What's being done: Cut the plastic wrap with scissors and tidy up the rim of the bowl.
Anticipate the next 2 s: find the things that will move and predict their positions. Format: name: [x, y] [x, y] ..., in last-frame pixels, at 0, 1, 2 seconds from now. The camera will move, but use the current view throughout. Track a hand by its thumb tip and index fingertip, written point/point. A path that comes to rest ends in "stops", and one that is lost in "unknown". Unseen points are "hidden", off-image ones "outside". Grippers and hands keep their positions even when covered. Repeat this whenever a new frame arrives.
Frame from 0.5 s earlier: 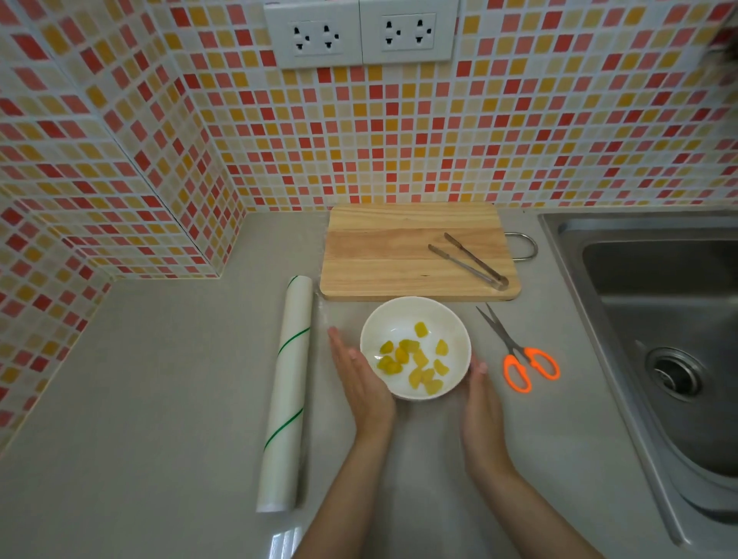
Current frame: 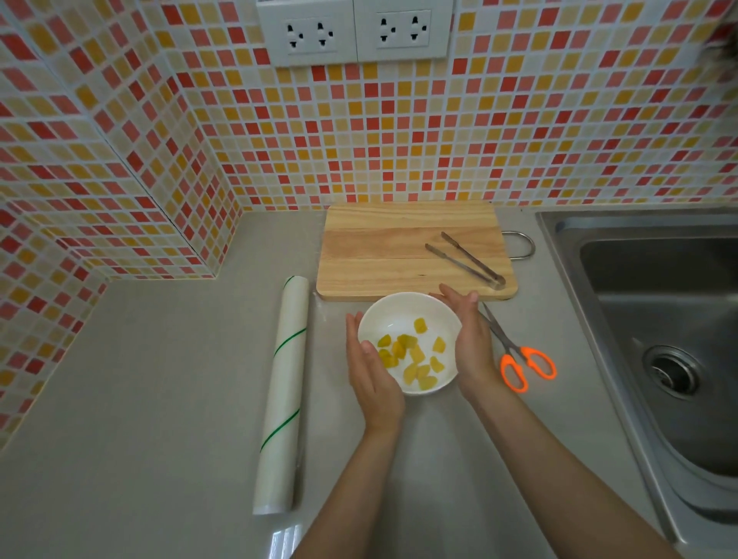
left hand: [363, 339]/[353, 311] [343, 307]/[368, 292] [360, 312]/[367, 297]
right hand: [467, 290]/[433, 288] [454, 293]/[422, 286] [456, 291]/[417, 299]

